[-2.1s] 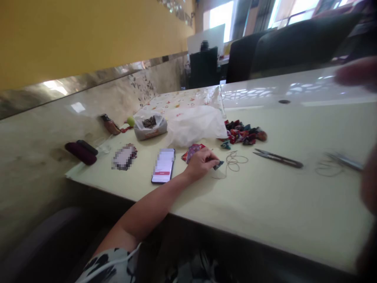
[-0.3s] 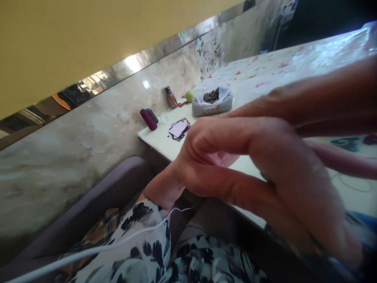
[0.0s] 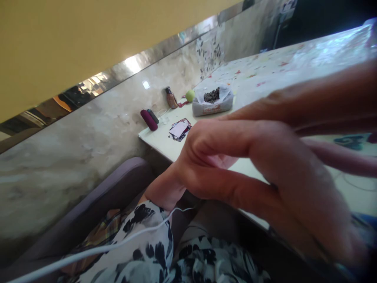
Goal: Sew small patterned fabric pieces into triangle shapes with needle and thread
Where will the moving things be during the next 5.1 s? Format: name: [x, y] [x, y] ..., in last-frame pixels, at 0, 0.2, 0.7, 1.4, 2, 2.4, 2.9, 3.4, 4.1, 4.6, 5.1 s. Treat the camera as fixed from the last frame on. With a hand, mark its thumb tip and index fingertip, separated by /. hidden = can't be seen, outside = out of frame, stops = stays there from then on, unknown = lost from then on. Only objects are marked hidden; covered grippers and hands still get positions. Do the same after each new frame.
small dark patterned fabric triangle: hidden hidden [321, 146] [313, 152] [310, 152] [322, 153] [328, 171] [325, 150] [334, 168] [338, 169] [337, 165]
sewing needle with dark thread: [376, 168] [376, 168] [376, 168] [376, 168] [365, 166] outside hidden outside outside outside outside

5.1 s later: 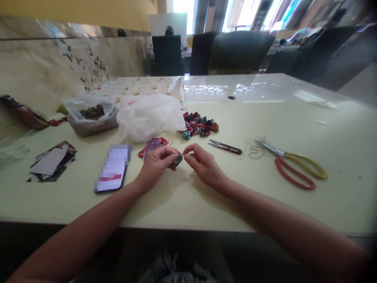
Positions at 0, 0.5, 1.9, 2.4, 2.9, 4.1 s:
small dark patterned fabric triangle: [177, 161] [180, 164] [179, 162] [179, 163] [178, 162] [180, 169]
sewing needle with dark thread: [183, 154] [185, 158] [185, 157] [184, 159] [185, 158] [184, 163]
left hand: [181, 156]/[178, 158] [183, 159]/[182, 159] [179, 157]/[180, 159] [181, 158]/[182, 161] [180, 157]/[180, 159] [183, 164]/[181, 166]
right hand: [183, 157]/[187, 159] [184, 160]/[189, 164] [188, 157]/[187, 163] [189, 158]/[188, 165] [189, 156]/[188, 162] [185, 162]/[185, 167]

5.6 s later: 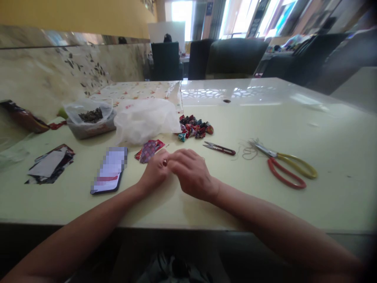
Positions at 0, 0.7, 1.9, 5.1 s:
sewing needle with dark thread: hidden [211, 131] [200, 160] [207, 155]
left hand: [171, 161]/[170, 167] [157, 147]/[158, 148] [158, 147]/[159, 149] [150, 141]/[149, 142]
right hand: [173, 166]/[169, 172] [249, 114]/[256, 114] [240, 119]/[241, 119] [247, 118]/[242, 117]

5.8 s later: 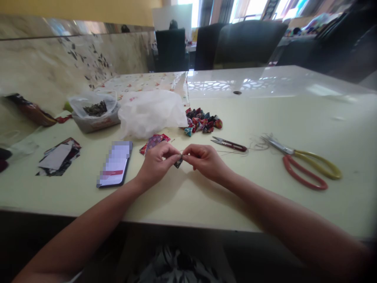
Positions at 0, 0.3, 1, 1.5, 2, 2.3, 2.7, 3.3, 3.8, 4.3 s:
left hand: [181, 155]/[180, 157] [182, 155]/[182, 150] [176, 151]/[174, 151] [177, 151]/[176, 152] [178, 152]/[176, 153] [178, 152]/[176, 153] [179, 153]/[178, 155] [181, 153]/[177, 154] [180, 155]/[179, 157] [182, 159]/[180, 160]
right hand: [182, 157]/[183, 161] [185, 153]/[186, 158] [192, 145]/[192, 149] [188, 154]/[186, 158] [187, 153]/[185, 157] [188, 154]/[185, 159] [189, 155]/[187, 161] [189, 153]/[186, 159] [188, 153]/[185, 157] [186, 156]/[184, 161]

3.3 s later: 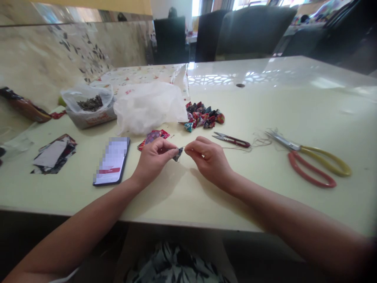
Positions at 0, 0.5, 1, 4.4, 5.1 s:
small dark patterned fabric triangle: [178, 154] [178, 157] [180, 161] [153, 145] [179, 155]
sewing needle with dark thread: [184, 149] [184, 151] [183, 153] [211, 147] [184, 150]
left hand: [180, 150]/[177, 151] [179, 152]/[179, 154] [182, 156]/[180, 157] [156, 132]/[155, 133] [181, 150]/[179, 148]
right hand: [189, 149]/[186, 156] [188, 150]/[185, 154] [185, 153]/[184, 159] [269, 104]/[273, 102] [182, 152]/[185, 156]

